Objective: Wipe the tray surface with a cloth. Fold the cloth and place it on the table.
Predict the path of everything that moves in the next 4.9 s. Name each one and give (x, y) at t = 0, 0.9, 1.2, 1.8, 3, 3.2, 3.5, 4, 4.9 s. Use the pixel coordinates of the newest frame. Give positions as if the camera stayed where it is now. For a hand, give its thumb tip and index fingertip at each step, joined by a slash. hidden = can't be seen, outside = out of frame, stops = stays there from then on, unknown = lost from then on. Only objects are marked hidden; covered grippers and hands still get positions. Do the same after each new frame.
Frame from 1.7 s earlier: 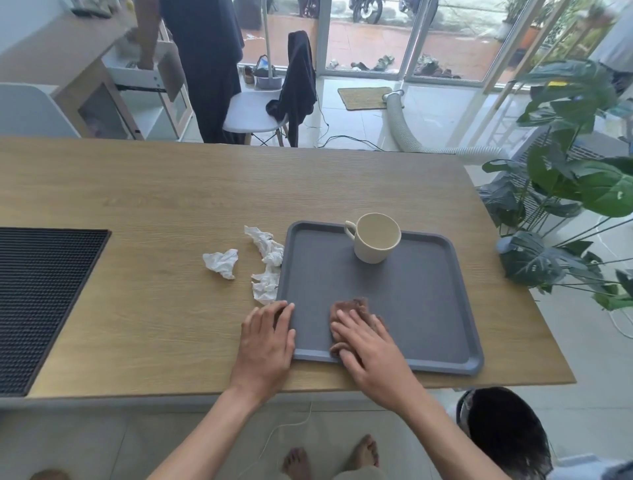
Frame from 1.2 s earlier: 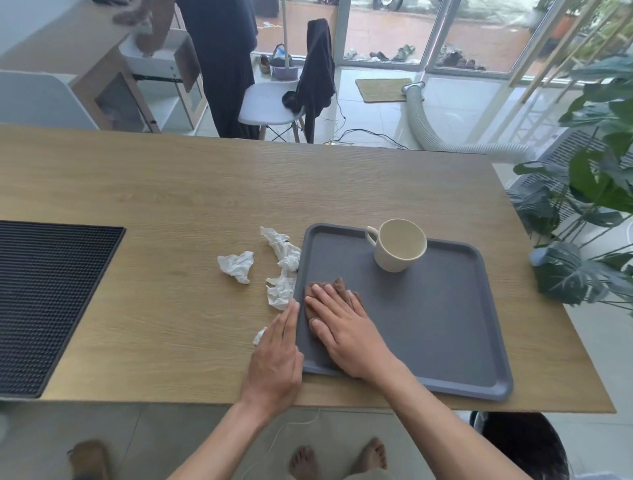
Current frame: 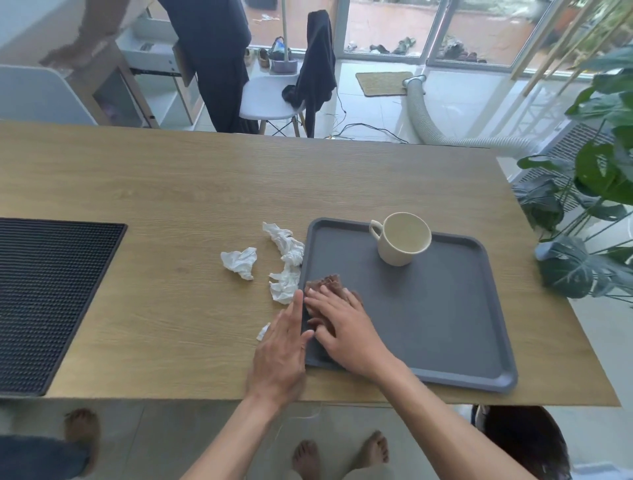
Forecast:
brown cloth: (329, 292) (461, 358) (481, 348) (478, 352) (545, 348) (588, 332) (593, 346) (567, 364) (542, 350)
left hand: (311, 330)/(299, 290) (297, 331)/(301, 295) (301, 330)/(302, 295) (438, 366)/(435, 341) (569, 324)/(564, 326) (612, 330)/(581, 330) (615, 326)/(611, 334) (588, 359)/(563, 323) (587, 388)/(562, 349)
right hand: (317, 324)/(303, 296) (482, 393)/(453, 371) (479, 375)/(469, 339) (485, 345)/(502, 312) (584, 325)/(586, 332) outside/(629, 310) outside (606, 351)/(604, 356) (605, 369)/(583, 332)

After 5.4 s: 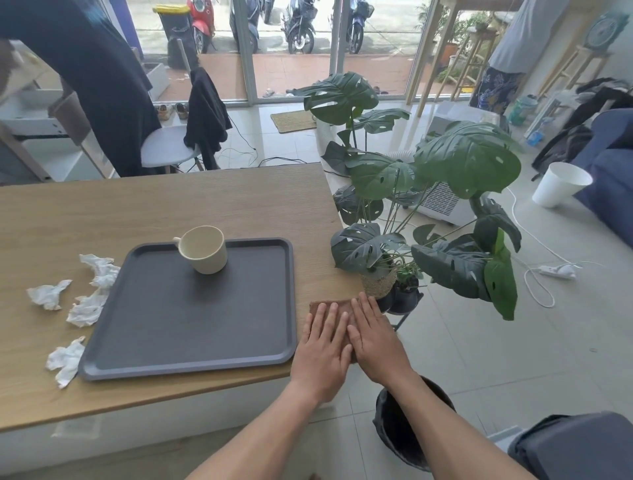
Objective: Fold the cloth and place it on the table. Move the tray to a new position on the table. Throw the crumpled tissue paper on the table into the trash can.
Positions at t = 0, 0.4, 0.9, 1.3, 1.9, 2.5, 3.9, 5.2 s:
brown cloth: (338, 325) (328, 334) (345, 325) stops
gray plastic tray: (194, 307) (194, 307) (206, 304) (214, 283) (221, 230) (224, 212) (236, 213) (236, 213)
cream mug: (204, 248) (204, 248) (203, 249) (208, 232) (211, 187) (212, 173) (218, 176) (218, 176)
crumpled white tissue: (47, 294) (47, 294) (47, 294) (47, 294) (47, 294) (47, 294) (57, 299) (133, 256)
crumpled white tissue: (100, 269) (100, 269) (100, 269) (100, 269) (100, 269) (100, 269) (113, 267) (190, 240)
left hand: (347, 347)/(340, 319) (307, 345)/(303, 323) (182, 380)/(179, 366) (164, 350)/(164, 347) (158, 276)/(162, 273) (164, 252)/(165, 251) (51, 305)/(55, 298) (120, 251)/(126, 250)
right hand: (352, 324)/(356, 298) (316, 317)/(323, 297) (220, 371)/(227, 362) (240, 342)/(243, 337) (243, 270)/(242, 267) (237, 236)/(236, 238) (115, 264)/(114, 266) (182, 238)/(180, 242)

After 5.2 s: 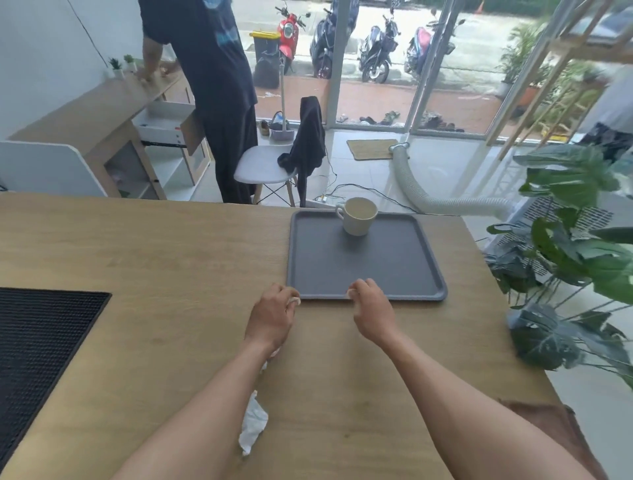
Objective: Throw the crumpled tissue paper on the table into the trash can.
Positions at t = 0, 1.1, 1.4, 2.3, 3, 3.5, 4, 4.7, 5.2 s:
crumpled white tissue: (294, 301) (594, 452) outside outside outside outside stops
crumpled white tissue: (351, 293) outside outside outside outside stops
left hand: (295, 300)/(297, 297) outside outside outside outside outside outside outside (376, 318)/(365, 336)
right hand: (355, 294)/(350, 297) outside outside outside outside outside outside outside (414, 323)/(436, 353)

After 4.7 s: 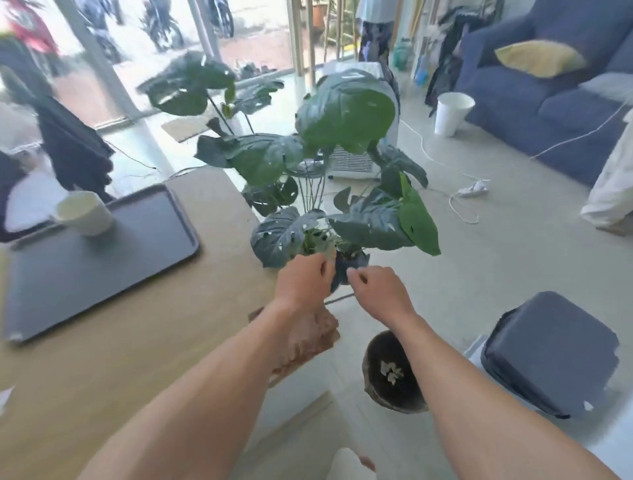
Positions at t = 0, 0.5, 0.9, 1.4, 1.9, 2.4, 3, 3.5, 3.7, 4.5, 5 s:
crumpled white tissue: hidden outside outside outside outside (38, 370) (208, 301) (361, 295) (413, 303) (448, 359) (424, 353)
crumpled white tissue: (5, 399) (5, 399) (5, 399) outside outside outside (149, 321) (306, 301) (365, 293) (413, 342) (397, 346)
left hand: (328, 261)/(320, 279) (23, 329)/(19, 355) outside outside outside outside (154, 317)/(161, 322) (314, 292)/(305, 304) (367, 293)/(363, 304) (410, 339)/(409, 343) (395, 345)/(394, 350)
right hand: (354, 268)/(366, 296) (78, 309)/(106, 325) outside outside outside (35, 370)/(44, 368) (210, 300)/(211, 300) (363, 287)/(358, 289) (415, 296)/(408, 296) (443, 356)/(440, 363) (422, 354)/(424, 350)

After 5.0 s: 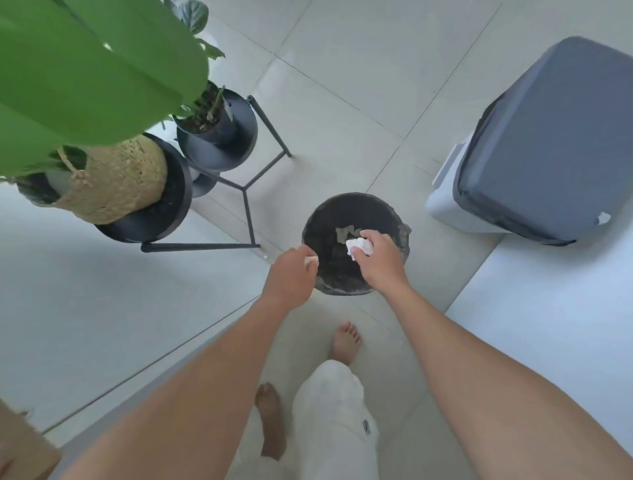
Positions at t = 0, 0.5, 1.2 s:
crumpled white tissue: (311, 260) (316, 265) (342, 259)
left hand: (309, 257)/(313, 259) (314, 260)/(318, 260) (320, 252)/(313, 228)
right hand: (358, 245)/(362, 233) (365, 253)/(366, 243) (382, 258)/(374, 257)

